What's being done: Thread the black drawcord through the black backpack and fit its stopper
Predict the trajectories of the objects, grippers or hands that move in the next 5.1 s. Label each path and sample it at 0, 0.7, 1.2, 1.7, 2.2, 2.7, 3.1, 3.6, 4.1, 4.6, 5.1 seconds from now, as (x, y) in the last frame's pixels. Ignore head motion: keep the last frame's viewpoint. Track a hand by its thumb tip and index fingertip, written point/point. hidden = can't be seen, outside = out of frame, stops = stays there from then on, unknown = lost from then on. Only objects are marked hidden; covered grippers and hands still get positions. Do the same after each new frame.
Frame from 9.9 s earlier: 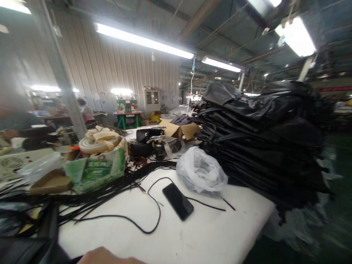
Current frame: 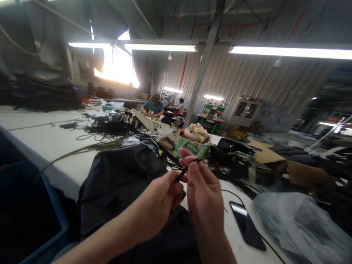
black backpack: (127, 202) (127, 202) (137, 216) (128, 215) (128, 213) (132, 212) (132, 214) (132, 214) (130, 214) (133, 214) (134, 208)
black drawcord: (183, 172) (203, 181) (191, 231) (140, 228) (148, 189) (146, 205) (140, 223) (132, 226) (128, 226) (129, 226) (152, 226)
left hand: (182, 181)/(187, 189) (196, 187)/(205, 196) (118, 251)/(127, 238) (104, 243)/(118, 242) (132, 243)/(140, 232) (123, 225)/(128, 229) (123, 223)/(123, 228) (122, 222)/(123, 226) (123, 223)/(125, 226) (126, 225)/(134, 220) (132, 212)/(137, 213)
right hand: (192, 163)/(186, 161) (214, 135)/(221, 133) (187, 187)/(184, 191) (143, 227)/(140, 235) (147, 192)/(147, 200) (146, 205)/(145, 207) (142, 223)/(142, 229) (134, 230)/(139, 233) (129, 230)/(132, 234) (129, 233)/(131, 235) (158, 225)/(153, 234)

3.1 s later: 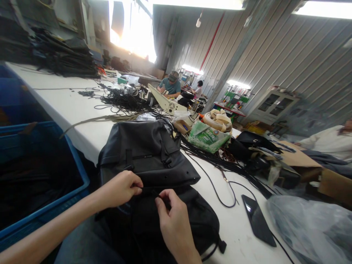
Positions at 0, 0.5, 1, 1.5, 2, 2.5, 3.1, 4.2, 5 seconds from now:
black backpack: (151, 187) (150, 187) (149, 186) (150, 187) (152, 182) (150, 179) stops
black drawcord: (157, 196) (149, 197) (145, 196) (145, 196) (168, 201) (177, 196) (175, 186) (180, 185) (168, 171)
left hand: (140, 192)/(140, 196) (139, 191)/(139, 194) (140, 193)/(142, 195) (142, 195)/(149, 191) (149, 184)/(153, 186) (169, 194)/(168, 193) (172, 184)/(172, 189) (177, 181)/(175, 186) (169, 169)/(165, 162)
right hand: (159, 197)/(158, 202) (151, 201)/(155, 204) (146, 200)/(148, 203) (145, 202)/(147, 204) (174, 202)/(169, 208) (184, 198)/(179, 199) (181, 190)/(177, 192) (183, 186)/(179, 183) (166, 182)/(161, 193)

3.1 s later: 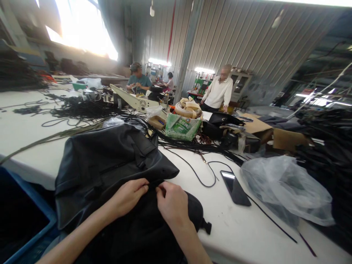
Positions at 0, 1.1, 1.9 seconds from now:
black drawcord: (153, 186) (156, 184) (138, 176)
left hand: (149, 186)/(151, 191) (152, 182)/(153, 187) (136, 174)/(135, 167)
right hand: (160, 188)/(158, 192) (159, 184)/(156, 183) (137, 188)/(134, 201)

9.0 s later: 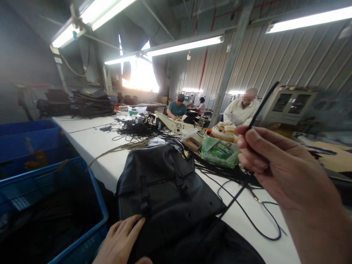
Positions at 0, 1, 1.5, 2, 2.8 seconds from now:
black backpack: (171, 216) (170, 207) (170, 214) stops
black drawcord: hidden (163, 217) hidden hidden (137, 243)
left hand: (138, 249)/(144, 220) (132, 221)/(145, 214) unknown

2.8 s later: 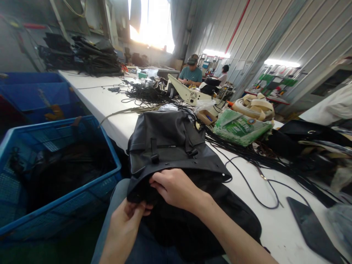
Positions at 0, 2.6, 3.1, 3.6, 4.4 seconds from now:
black drawcord: (149, 189) hidden hidden (104, 221) (134, 192)
right hand: (156, 187)/(152, 186) (165, 188)/(158, 188) (166, 189)/(159, 190) (140, 190)/(145, 198) (143, 194)/(142, 199)

